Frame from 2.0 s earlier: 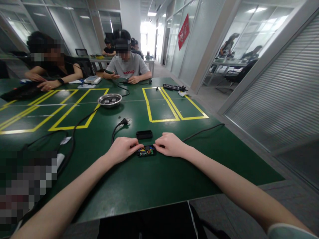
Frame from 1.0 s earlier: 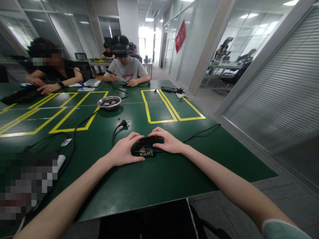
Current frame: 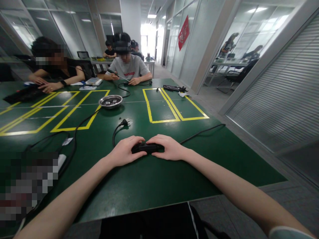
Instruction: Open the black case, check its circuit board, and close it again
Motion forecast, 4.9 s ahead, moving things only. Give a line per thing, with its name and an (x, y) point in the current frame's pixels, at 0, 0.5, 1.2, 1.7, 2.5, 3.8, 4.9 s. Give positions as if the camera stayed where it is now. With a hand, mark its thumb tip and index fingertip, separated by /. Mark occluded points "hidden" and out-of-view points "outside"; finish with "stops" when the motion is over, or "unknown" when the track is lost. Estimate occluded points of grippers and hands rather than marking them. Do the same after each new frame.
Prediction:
black plastic case lid: (147, 147) (148, 147) (146, 145) (149, 143) (174, 113) (201, 113) (201, 115)
black plastic case base: (148, 151) (148, 151) (146, 149) (149, 146) (173, 115) (200, 115) (196, 119)
circuit board with black power cord: (147, 149) (148, 149) (146, 147) (149, 144) (174, 114) (201, 114) (197, 117)
right hand: (152, 154)/(145, 146) (151, 153)/(145, 146) (149, 151)/(146, 144) (150, 148)/(145, 141) (174, 117)/(175, 111) (198, 115)/(203, 112) (202, 115)/(204, 113)

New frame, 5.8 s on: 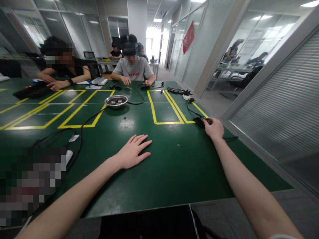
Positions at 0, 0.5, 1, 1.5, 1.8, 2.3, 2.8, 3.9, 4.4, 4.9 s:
black plastic case lid: (205, 121) (187, 123) (154, 149) (155, 138) (152, 137) stops
black plastic case base: (199, 123) (181, 126) (153, 158) stops
circuit board with black power cord: (203, 121) (185, 123) (154, 153) (159, 150) (158, 149) (151, 148) (150, 146) (151, 145) (151, 156) (151, 158)
right hand: (204, 121)/(206, 119) (182, 127)/(184, 121) (157, 159)/(149, 152) (166, 150)/(159, 144) (165, 146)/(166, 147) (157, 146)/(157, 147) (158, 144)/(158, 145) (159, 143)/(159, 145) (159, 152)/(160, 154) (159, 152)/(160, 154)

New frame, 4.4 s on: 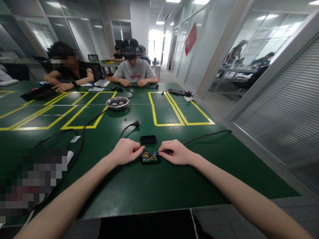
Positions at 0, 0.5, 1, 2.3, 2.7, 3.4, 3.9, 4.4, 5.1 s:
black plastic case lid: (148, 139) (148, 139) (148, 139) (151, 145) (150, 152) (152, 154) (151, 150) (153, 152) (150, 150)
black plastic case base: (151, 161) (151, 161) (151, 161) (151, 161) (151, 161) (152, 159) (152, 154) stops
left hand: (144, 147)/(132, 156) (145, 151)/(136, 158) (146, 148)/(140, 155) (147, 162)/(150, 139) (147, 163)/(145, 153) (147, 162)/(147, 153) (149, 157)/(145, 153) (153, 157)/(147, 153) (150, 156)/(142, 153)
right hand: (159, 153)/(160, 156) (159, 153)/(160, 156) (158, 149)/(153, 146) (157, 148)/(155, 143) (156, 153)/(155, 149) (154, 167)/(151, 155) (153, 158)/(150, 150) (152, 158)/(151, 150) (155, 156)/(152, 148)

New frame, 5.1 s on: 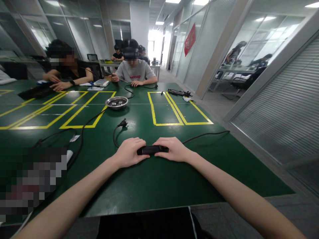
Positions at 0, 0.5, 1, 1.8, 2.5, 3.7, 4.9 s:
black plastic case lid: (150, 149) (151, 145) (151, 144) (193, 120) (203, 120) (207, 121) (149, 156)
black plastic case base: (150, 153) (151, 149) (151, 147) (192, 123) (202, 123) (201, 125) (156, 167)
circuit board with black power cord: (150, 151) (151, 147) (151, 145) (192, 121) (203, 122) (203, 123) (155, 156)
left hand: (149, 156)/(142, 152) (150, 151)/(149, 144) (149, 149)/(153, 138) (154, 161)/(160, 152) (154, 161)/(160, 152) (155, 162)/(159, 152) (156, 164)/(157, 150)
right hand: (154, 155)/(152, 148) (153, 151)/(151, 144) (157, 148)/(149, 138) (190, 124)/(192, 117) (200, 124)/(206, 119) (204, 122)/(209, 120) (160, 162)/(151, 155)

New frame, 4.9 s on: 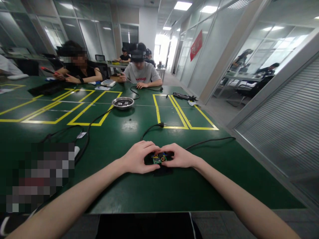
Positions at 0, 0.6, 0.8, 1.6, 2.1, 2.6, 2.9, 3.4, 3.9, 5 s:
black plastic case lid: (156, 157) (157, 158) (156, 158) (157, 141) stops
circuit board with black power cord: (159, 158) (164, 150) (166, 153) (161, 152) (157, 153) (156, 149) (156, 150) (159, 157) (158, 161) (157, 159)
left hand: (160, 166)/(161, 152) (154, 166)/(157, 149) (155, 169)/(157, 154) (156, 161)/(157, 149) (151, 156)/(150, 153) (151, 153)/(151, 148) (150, 152)/(152, 147) (148, 157)/(151, 156) (152, 170)/(150, 159) (151, 158)/(148, 158)
right hand: (163, 164)/(155, 157) (168, 155)/(163, 149) (170, 157)/(167, 154) (162, 156)/(158, 149) (158, 167)/(153, 147) (156, 159)/(155, 145) (155, 157)/(154, 144) (167, 148)/(178, 155) (167, 156)/(171, 162) (160, 152)/(164, 155)

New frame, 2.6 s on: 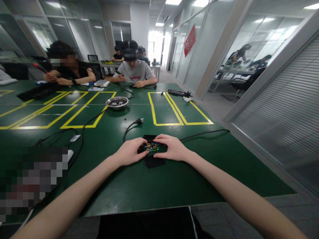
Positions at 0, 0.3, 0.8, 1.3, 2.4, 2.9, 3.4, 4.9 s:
black plastic case lid: (150, 138) (150, 138) (150, 138) (150, 138) (150, 138) (154, 142) (154, 147) (153, 153)
circuit board with black power cord: (152, 147) (152, 148) (155, 155) (154, 159) (154, 157) stops
left hand: (147, 152)/(147, 146) (147, 150)/(148, 146) (144, 155)/(147, 154) (149, 168)/(147, 157) (147, 156)/(145, 157) (145, 154)/(150, 142) (145, 155)/(150, 144) (147, 161)/(148, 154)
right hand: (153, 157)/(151, 143) (152, 155)/(150, 142) (163, 145)/(174, 151) (163, 153)/(168, 159) (157, 150)/(161, 153) (157, 146)/(152, 137) (156, 150)/(151, 147) (157, 164)/(150, 152)

